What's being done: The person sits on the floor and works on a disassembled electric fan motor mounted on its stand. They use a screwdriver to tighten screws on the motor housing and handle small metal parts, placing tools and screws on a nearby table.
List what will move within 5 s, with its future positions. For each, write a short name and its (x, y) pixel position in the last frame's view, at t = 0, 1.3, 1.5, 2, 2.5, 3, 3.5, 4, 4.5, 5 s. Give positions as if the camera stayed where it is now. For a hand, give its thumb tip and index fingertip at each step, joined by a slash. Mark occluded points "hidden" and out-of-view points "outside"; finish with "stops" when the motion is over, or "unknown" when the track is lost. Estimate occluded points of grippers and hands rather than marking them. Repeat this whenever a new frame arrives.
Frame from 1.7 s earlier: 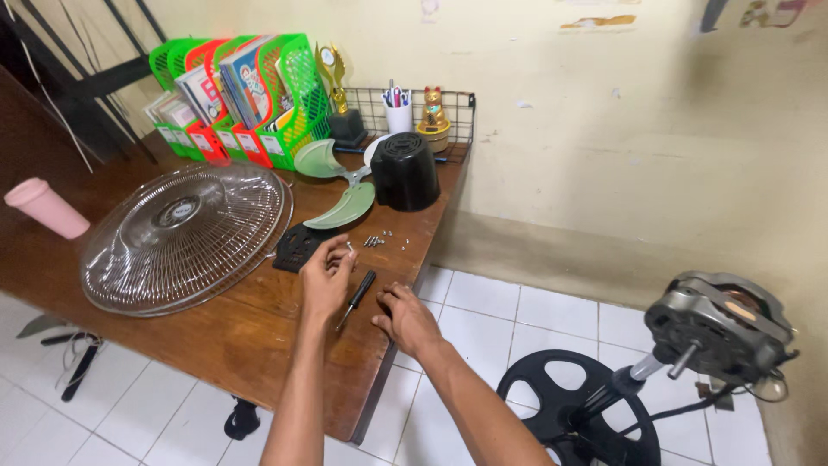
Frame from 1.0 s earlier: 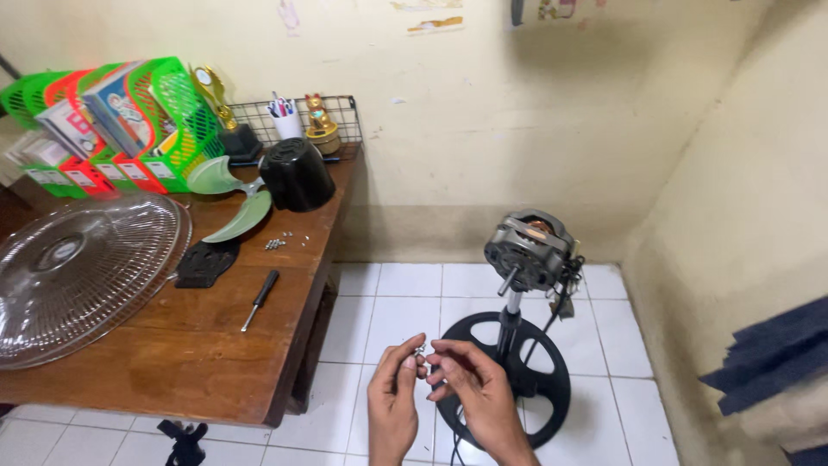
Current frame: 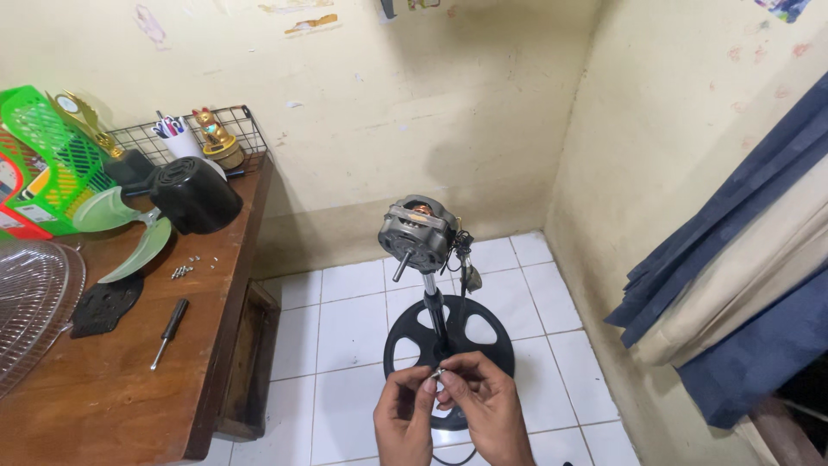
small silver bolt: (437, 373) (442, 386) stops
left hand: (431, 383)/(430, 375) (442, 392)/(436, 374) (443, 392)/(440, 381) (433, 388)/(440, 399) (437, 385)/(441, 401) (443, 390)/(445, 385) (439, 390)/(438, 386) (439, 385)/(440, 395) (441, 390)/(442, 377) (436, 388)/(438, 387)
right hand: (446, 376)/(442, 369) (452, 381)/(449, 386) (456, 387)/(451, 381) (449, 392)/(443, 381) (452, 390)/(449, 390) (458, 388)/(455, 383) (458, 385)/(451, 372) (454, 389)/(452, 384) (459, 388)/(457, 380) (454, 396)/(452, 364)

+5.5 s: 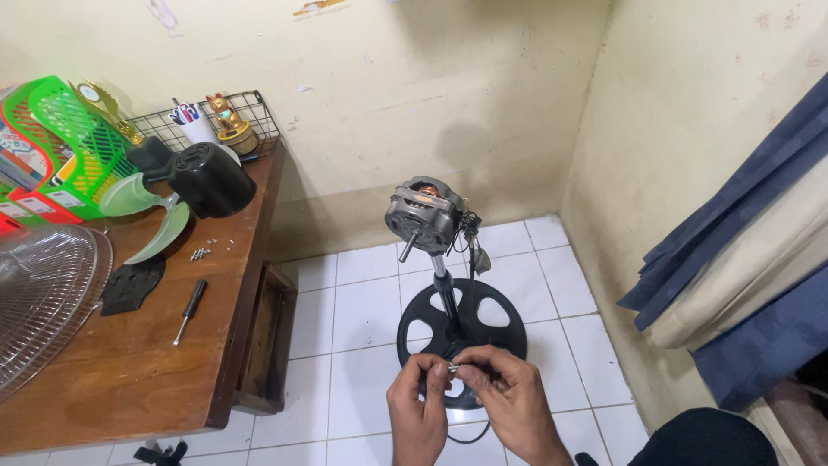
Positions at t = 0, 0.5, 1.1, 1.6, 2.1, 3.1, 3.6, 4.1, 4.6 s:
left hand: (444, 361)/(447, 371) (442, 372)/(443, 375) (444, 375)/(445, 382) (441, 374)/(447, 362) (446, 372)/(450, 377) (446, 376)/(450, 384) (442, 374)/(446, 379) (438, 371)/(441, 382) (442, 384)/(440, 370)
right hand: (459, 370)/(456, 362) (458, 372)/(454, 365) (459, 374)/(455, 372) (468, 372)/(462, 363) (463, 373)/(458, 368) (460, 380)/(456, 374) (459, 378)/(455, 365) (455, 384)/(452, 378) (461, 379)/(457, 380)

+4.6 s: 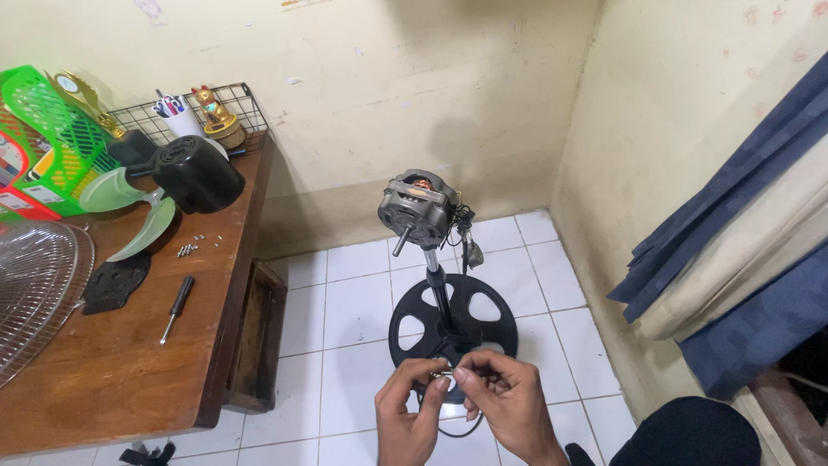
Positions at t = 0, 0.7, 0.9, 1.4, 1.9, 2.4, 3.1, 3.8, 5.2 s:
small silver bolt: (445, 373) (449, 374) (449, 373) (454, 377) (421, 359) (394, 260) (390, 218) (395, 229) (404, 228)
left hand: (442, 378)/(439, 364) (438, 367)/(448, 385) (445, 373)/(447, 373) (451, 374)/(450, 383) (417, 366)/(416, 361) (390, 275)/(391, 271) (392, 220)/(393, 220) (397, 230)/(392, 231) (406, 236)/(399, 229)
right hand: (460, 373)/(456, 375) (459, 373)/(456, 369) (461, 371)/(458, 368) (465, 378)/(463, 373) (471, 345)/(470, 333) (421, 177)/(421, 163) (423, 195)/(427, 180) stops

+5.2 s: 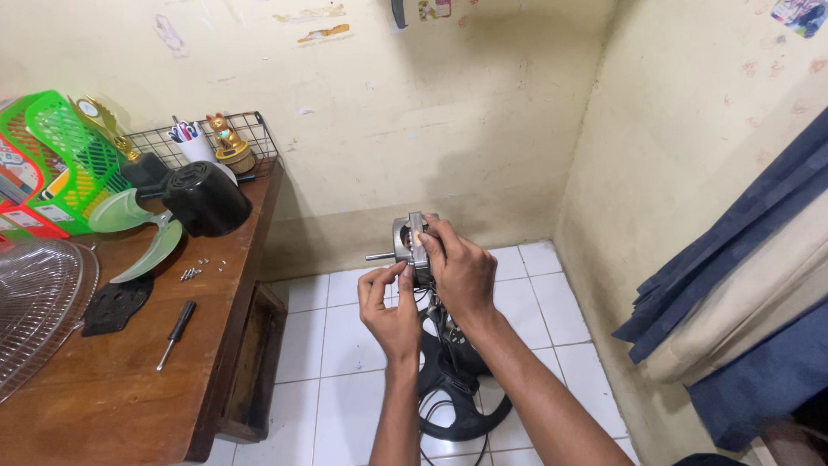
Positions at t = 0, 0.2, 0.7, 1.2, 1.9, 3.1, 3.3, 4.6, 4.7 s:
left hand: (408, 272)/(402, 265) (409, 273)/(404, 267) (408, 271)/(401, 269) (409, 271)/(403, 270) (407, 272)/(401, 271) (421, 275)/(407, 267) (424, 279)/(407, 268) (409, 266)/(403, 255) (409, 267)/(403, 255)

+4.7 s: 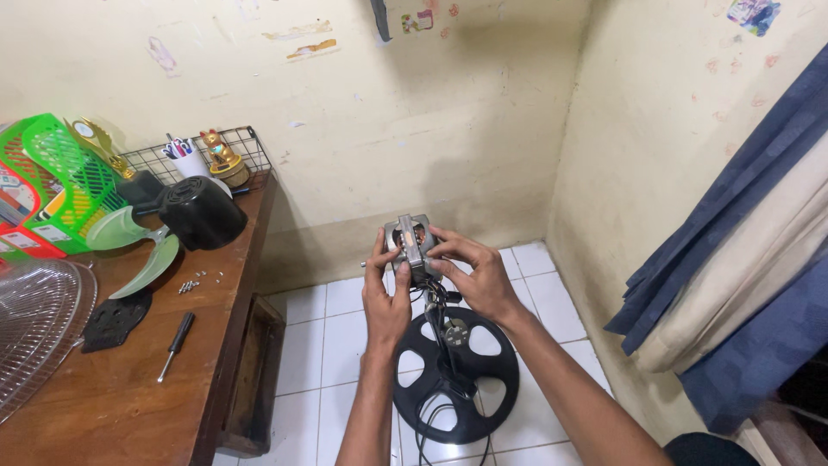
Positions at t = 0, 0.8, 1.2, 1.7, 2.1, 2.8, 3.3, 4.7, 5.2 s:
right hand: (433, 266)/(432, 255) (430, 266)/(431, 253) (448, 264)/(449, 253) (435, 262)/(437, 251) (435, 263)/(434, 252) (432, 261)/(436, 253) (431, 256)/(439, 248) (433, 254)/(431, 234) (437, 248)/(430, 232)

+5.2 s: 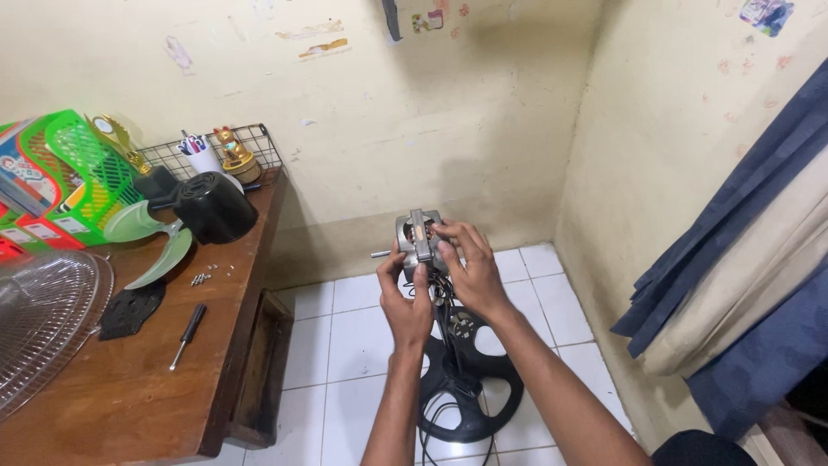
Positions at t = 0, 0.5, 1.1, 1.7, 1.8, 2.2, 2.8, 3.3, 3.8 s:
black-handled screwdriver: (188, 337) (188, 337) (188, 337) (188, 337) (188, 337) (190, 339) (287, 337) (412, 334) (414, 349)
left hand: (421, 267)/(405, 255) (396, 289)/(385, 271) (207, 368)/(198, 361) (194, 355)/(171, 353) (197, 355)/(181, 355) (190, 356)/(188, 356) (300, 365)/(303, 358) (418, 361)/(413, 355) (420, 343)/(416, 333)
right hand: (442, 244)/(435, 229) (418, 257)/(422, 226) (265, 362)/(264, 347) (213, 372)/(215, 353) (214, 372)/(216, 354) (206, 388)/(208, 360) (302, 353)/(298, 343) (420, 352)/(416, 343) (437, 364)/(438, 349)

